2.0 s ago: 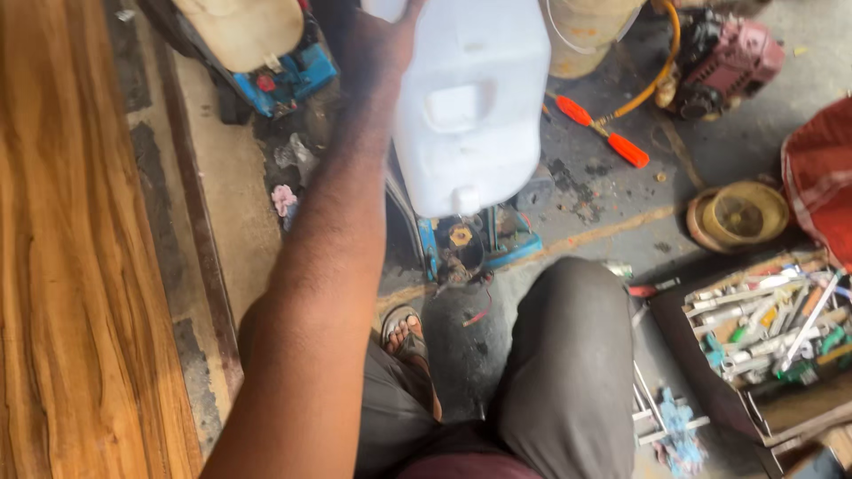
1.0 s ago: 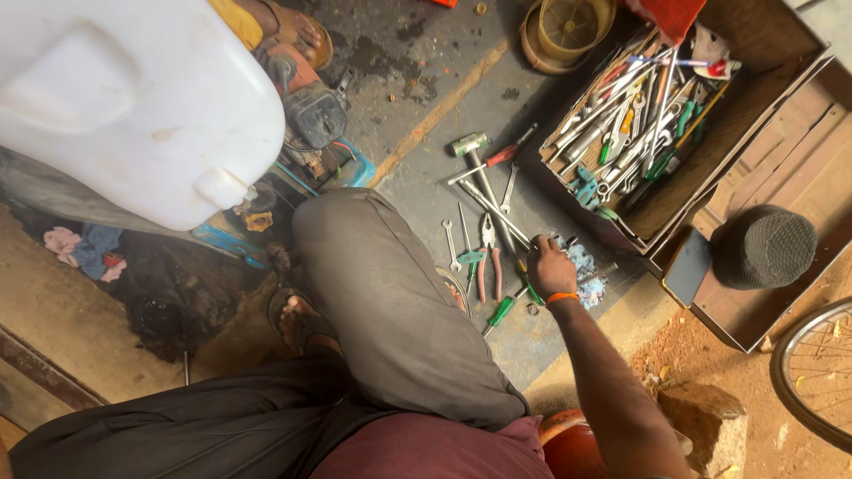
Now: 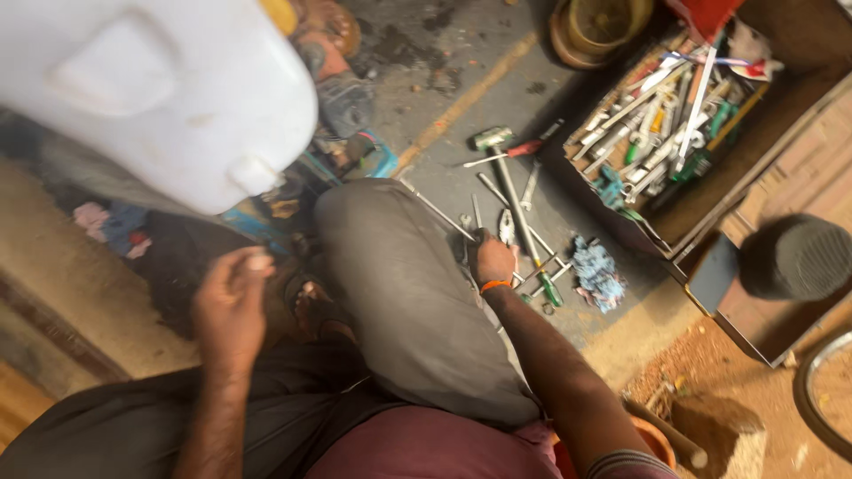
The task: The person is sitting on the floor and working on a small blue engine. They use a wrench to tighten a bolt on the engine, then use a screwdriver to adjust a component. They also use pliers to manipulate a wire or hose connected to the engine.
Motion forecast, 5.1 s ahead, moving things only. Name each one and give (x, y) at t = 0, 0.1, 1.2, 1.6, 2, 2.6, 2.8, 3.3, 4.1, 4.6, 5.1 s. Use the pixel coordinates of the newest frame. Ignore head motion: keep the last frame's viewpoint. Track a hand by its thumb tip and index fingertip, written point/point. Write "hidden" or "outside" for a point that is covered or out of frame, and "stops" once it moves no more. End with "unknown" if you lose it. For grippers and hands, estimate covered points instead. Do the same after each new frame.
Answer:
long T-handle socket wrench: (450, 221) (458, 240) (481, 176) outside (672, 52) (571, 131) (568, 106) (445, 75) (409, 64) (401, 74) (401, 73)
small silver spanner: (467, 229) (460, 228) (291, 204) hidden hidden hidden hidden hidden hidden hidden hidden
left hand: (260, 262)/(258, 253) (277, 267)/(274, 259) (284, 220)/(293, 216) (284, 212)/(286, 206) (278, 212)/(269, 197) (290, 205)/(271, 185) (292, 206)/(261, 183) (284, 200)/(266, 183) (287, 191)/(268, 175) (283, 189)/(271, 177) (276, 186)/(259, 168)
right hand: (471, 236)/(482, 233) (462, 234)/(474, 230) (605, 211)/(558, 228) (729, 132)/(692, 112) (675, 156)/(678, 155) (734, 89)/(692, 110) (728, 28)/(664, 46) outside outside (432, 16)/outside outside/(466, 3)

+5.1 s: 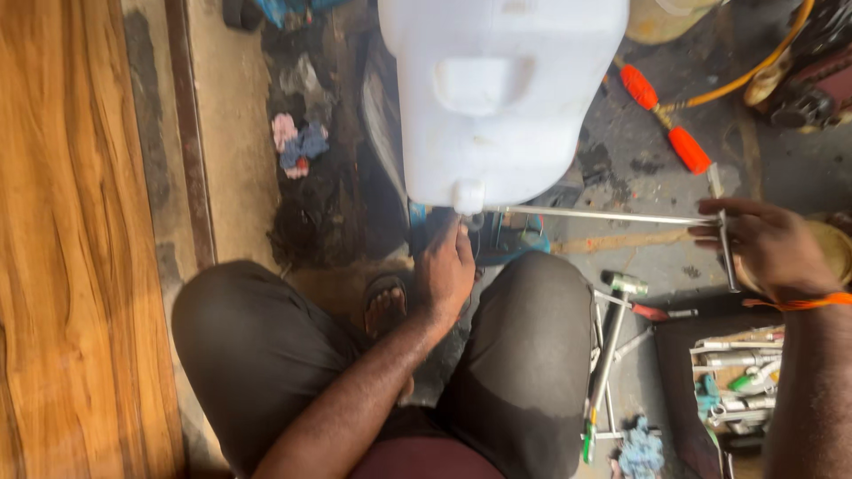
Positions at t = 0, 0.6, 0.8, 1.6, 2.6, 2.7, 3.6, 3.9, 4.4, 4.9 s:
sprayer with white tank and blue engine base: (486, 100) (486, 100) (486, 100) (486, 100) (486, 100) (486, 100) (486, 100) (486, 100) (489, 111) (475, 156)
long T-handle socket wrench: (612, 217) (609, 213) (607, 218) (626, 217) (649, 324) (580, 293) hidden hidden hidden hidden
small silver spanner: hidden hidden hidden hidden hidden (526, 317) hidden hidden (535, 336) (535, 336)
left hand: (462, 233)/(458, 210) (468, 240)/(456, 210) (467, 238)/(456, 210) (467, 232)/(452, 211) (506, 299)/(509, 296) (526, 322)/(529, 321) (509, 339)/(500, 350) (383, 153)/(365, 143) (447, 150)/(392, 118) (415, 218)/(365, 183)
right hand: (731, 218)/(704, 205) (714, 179)/(699, 213) (702, 189)/(749, 206) (665, 200)/(728, 205) (735, 386)/(691, 376) (677, 407)/(634, 393) (643, 382)/(599, 356) (630, 276)/(636, 244) (497, 159)/(587, 134) (646, 221)/(602, 227)

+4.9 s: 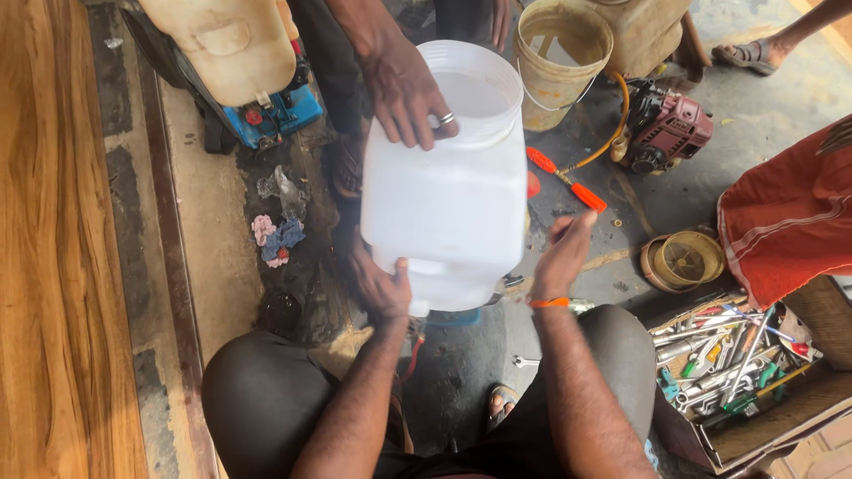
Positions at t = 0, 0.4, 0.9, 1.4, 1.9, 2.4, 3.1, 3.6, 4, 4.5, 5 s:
sprayer with white tank and blue engine base: (446, 193) (412, 197) (504, 211) (508, 221) (493, 203) (454, 185) (425, 195) (410, 190) stops
left hand: (405, 252)/(357, 230) (359, 255)/(337, 243) (419, 176)/(426, 177) (424, 213)/(376, 211) (493, 256)/(414, 183) (378, 128)/(353, 119) (448, 234)/(437, 232) (418, 240)/(408, 230) (405, 258)/(396, 248) (387, 280)/(385, 274) (410, 291)/(410, 289)
right hand: (587, 213)/(557, 229) (523, 104)/(506, 115) (596, 268)/(595, 274) (641, 198)/(605, 185) (557, 233)/(581, 215) (472, 177)/(499, 148) unknown

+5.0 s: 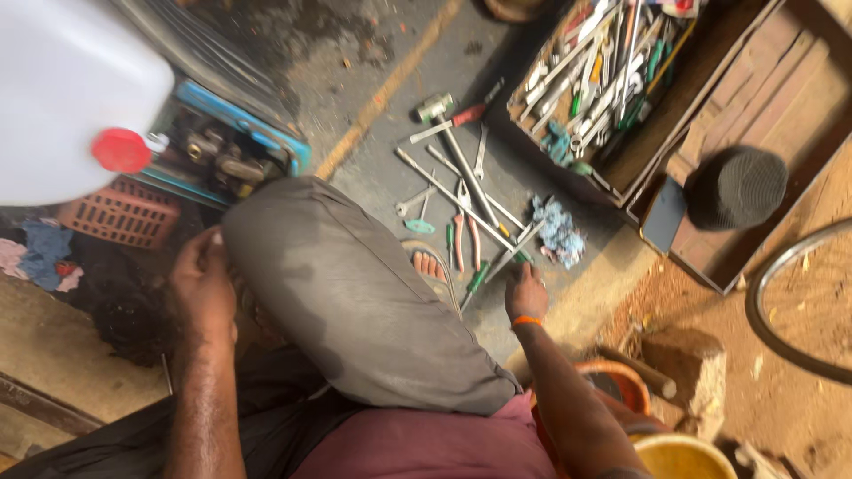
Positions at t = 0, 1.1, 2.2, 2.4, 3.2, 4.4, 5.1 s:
yellow and green screwdriver: (505, 232) (505, 232) (520, 205) (475, 131) (251, 270) (262, 261) (255, 259)
small metal hose clamp: hidden (164, 313) (191, 266) (243, 189) (199, 173) (227, 177) (233, 174)
left hand: (214, 237)/(217, 231) (146, 326)/(166, 294) (130, 302)/(156, 275) (125, 266)/(155, 234) (26, 295)/(50, 262) (76, 282)/(101, 253) (94, 277)/(126, 247)
right hand: (505, 272)/(519, 261) (471, 270)/(490, 261) (518, 216)/(518, 202) (489, 180)/(473, 175) (298, 253)/(284, 274) (311, 262)/(306, 249) (309, 268)/(305, 241)

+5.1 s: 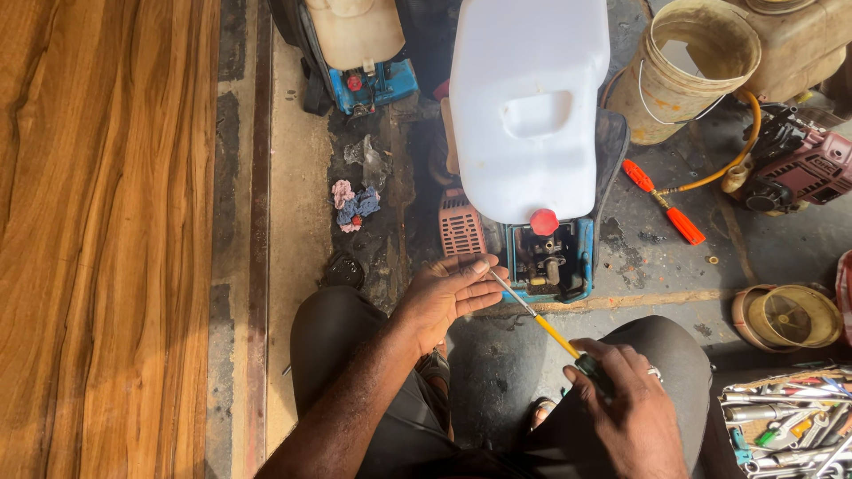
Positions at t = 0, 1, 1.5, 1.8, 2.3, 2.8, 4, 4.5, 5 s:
yellow and green screwdriver: (555, 335) (595, 301) (575, 302) (577, 299) (629, 284) (824, 298) (648, 286) (639, 282) (621, 287)
small metal hose clamp: (485, 263) (562, 307) (549, 310) (551, 303) (597, 282) hidden (618, 285) (610, 278) (597, 287)
left hand: (478, 264)/(494, 263) (526, 248)/(499, 235) (528, 226)/(520, 205) (529, 234)/(520, 219) (528, 231)/(513, 213) (529, 241)/(527, 225) (534, 262)/(533, 252) (539, 255)/(522, 237) (535, 277)/(529, 250)
right hand: (580, 373)/(580, 353) (559, 312)/(568, 304) (550, 312)/(552, 304) (550, 305)/(552, 301) (612, 287)/(611, 285) (773, 289)/(788, 291) (619, 282)/(620, 286) (612, 279)/(610, 281) (594, 286)/(592, 290)

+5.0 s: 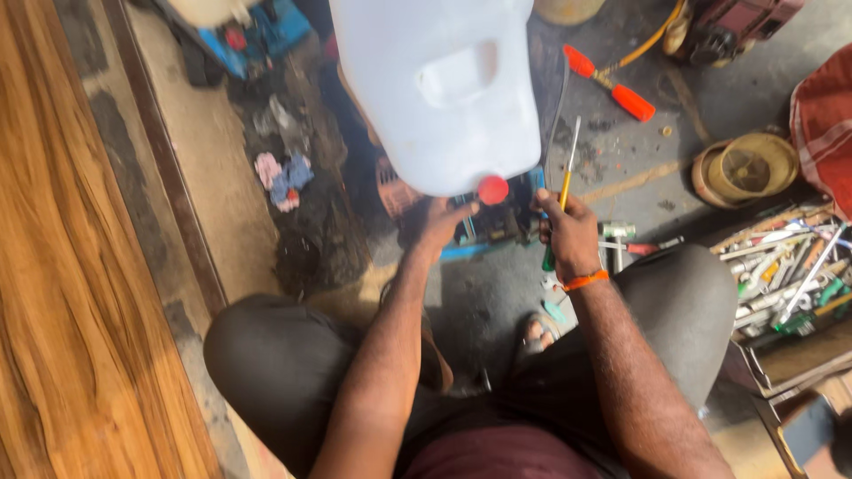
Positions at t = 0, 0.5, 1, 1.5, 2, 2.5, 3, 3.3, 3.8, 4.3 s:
yellow and green screwdriver: (564, 190) (521, 208) (547, 243) (567, 268) (557, 257) stops
small metal hose clamp: (542, 197) (491, 213) hidden hidden hidden hidden hidden (475, 191) (480, 187) hidden
left hand: (480, 204)/(469, 175) (477, 201)/(476, 184) (489, 178)/(460, 164) (476, 196)/(455, 193) (462, 195)/(456, 184) (477, 184)/(475, 174) (479, 181)/(475, 173) (477, 183)/(474, 171) (467, 190)/(471, 174) (473, 183)/(472, 173)
right hand: (539, 197)/(539, 200) (488, 216)/(501, 205) (544, 224)/(542, 242) (550, 269)/(569, 257) (491, 254)/(497, 245) (492, 243)/(481, 238) (496, 197)/(507, 185) (469, 197)/(492, 190) (477, 203)/(490, 200) (472, 195)/(487, 187)

